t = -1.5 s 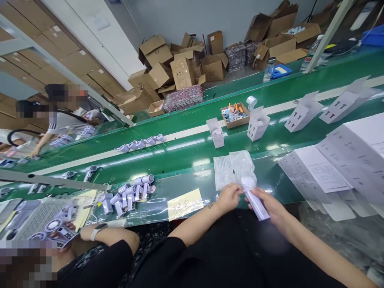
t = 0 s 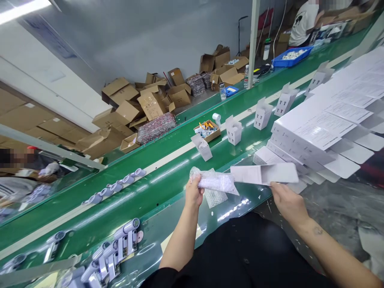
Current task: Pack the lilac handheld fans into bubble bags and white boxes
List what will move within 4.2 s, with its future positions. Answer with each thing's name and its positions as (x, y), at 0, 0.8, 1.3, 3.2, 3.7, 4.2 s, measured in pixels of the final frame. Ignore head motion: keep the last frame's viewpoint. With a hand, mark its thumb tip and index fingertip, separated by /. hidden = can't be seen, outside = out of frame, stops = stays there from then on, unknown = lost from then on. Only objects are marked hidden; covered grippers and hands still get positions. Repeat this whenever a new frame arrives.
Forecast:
lilac handheld fan: (214, 182) (208, 165) (205, 156) hidden hidden hidden
clear bubble bag: (216, 182) (229, 169) (204, 155) hidden hidden hidden
small white box: (263, 174) (231, 174) (204, 157) hidden hidden hidden
left hand: (201, 175)/(201, 176) (231, 174)/(228, 168) (217, 201)/(213, 192) unknown
right hand: (273, 189)/(268, 184) (234, 182)/(232, 174) (211, 161)/(206, 155) unknown

